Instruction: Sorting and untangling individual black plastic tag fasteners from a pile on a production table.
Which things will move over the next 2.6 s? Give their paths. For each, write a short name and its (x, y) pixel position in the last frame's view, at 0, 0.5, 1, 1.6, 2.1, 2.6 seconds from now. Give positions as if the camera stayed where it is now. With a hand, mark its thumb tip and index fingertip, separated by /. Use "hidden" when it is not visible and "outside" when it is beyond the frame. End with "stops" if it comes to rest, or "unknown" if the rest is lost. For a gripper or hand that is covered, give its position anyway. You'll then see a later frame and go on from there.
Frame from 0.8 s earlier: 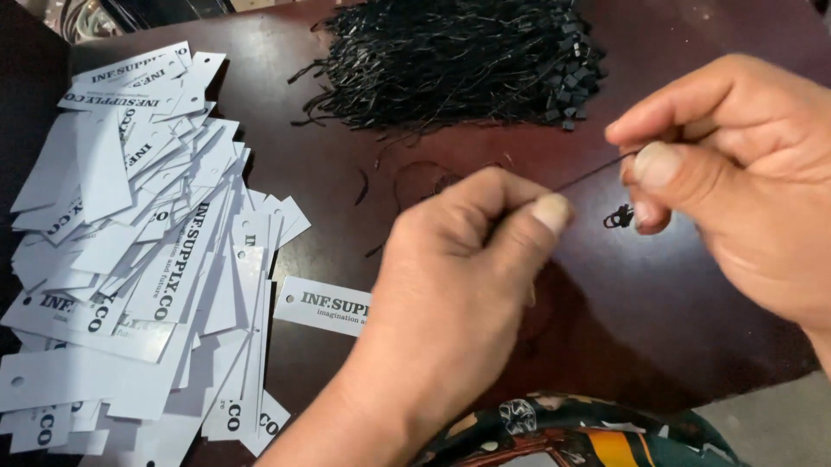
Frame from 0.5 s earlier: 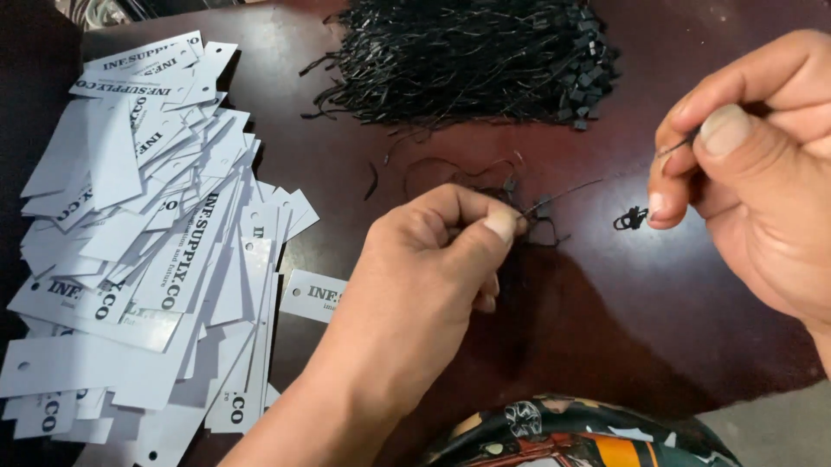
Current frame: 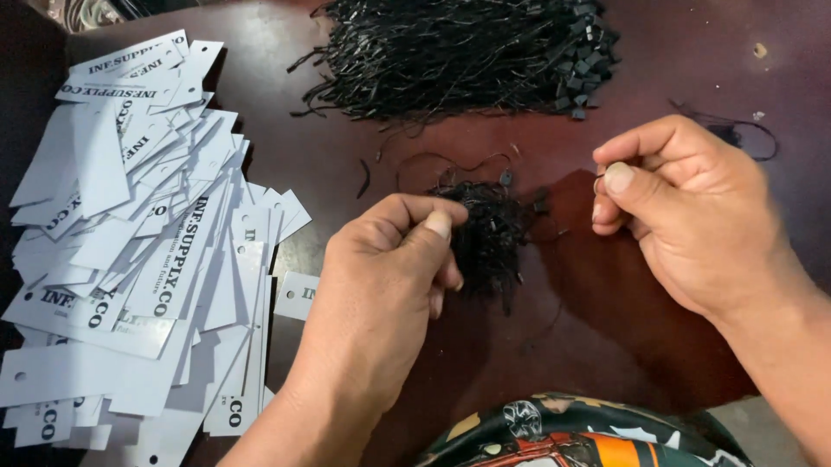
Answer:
black string tag fastener: (535, 195) (523, 196) (537, 185) (500, 165) (498, 4) (485, 4)
left hand: (441, 220)/(468, 228) (409, 224)/(418, 266) (416, 214)/(435, 213) (356, 187)/(370, 197) (344, 40)/(359, 50) (354, 27)/(358, 45)
right hand: (607, 179)/(605, 162) (618, 172)/(619, 155) (649, 160)/(656, 139) (640, 143)/(653, 130) outside outside

